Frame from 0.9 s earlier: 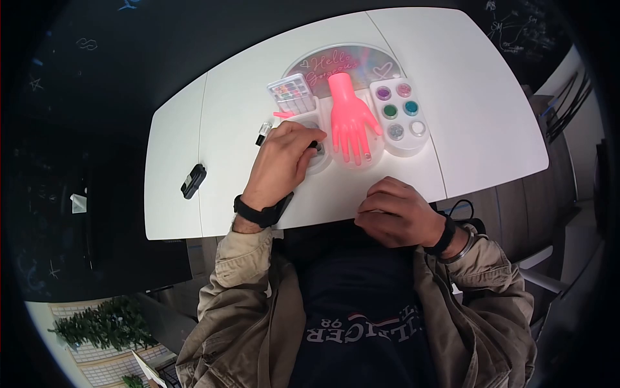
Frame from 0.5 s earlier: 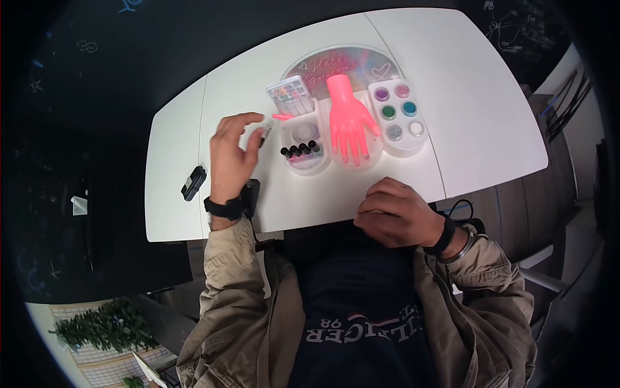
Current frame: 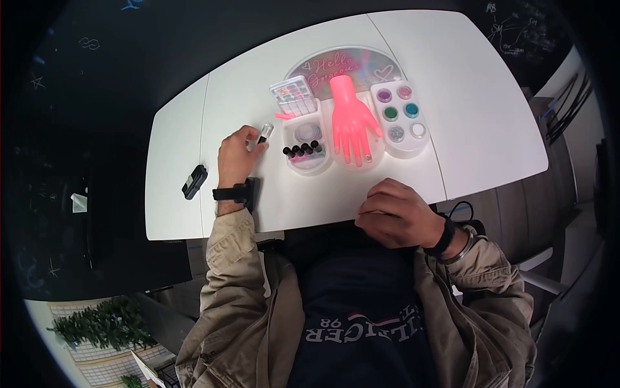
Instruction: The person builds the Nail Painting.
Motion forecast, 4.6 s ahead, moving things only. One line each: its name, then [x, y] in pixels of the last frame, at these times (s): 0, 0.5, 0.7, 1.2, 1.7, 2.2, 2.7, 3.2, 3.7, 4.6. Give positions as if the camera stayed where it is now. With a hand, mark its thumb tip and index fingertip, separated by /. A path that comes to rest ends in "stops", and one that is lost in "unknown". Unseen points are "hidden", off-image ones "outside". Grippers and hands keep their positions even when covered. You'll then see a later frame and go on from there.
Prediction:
clear nail polish bottle with black cap: [264, 134] [247, 135] [267, 146] [301, 156] stops
left hand: [261, 145]/[254, 136] [245, 131]/[243, 121] [269, 147]/[266, 136] [306, 162]/[300, 152] [306, 163]/[299, 153] [306, 158]/[291, 154] [310, 159]/[297, 160] [340, 226]/[332, 223] [348, 224]/[341, 221] [351, 224]/[341, 221]

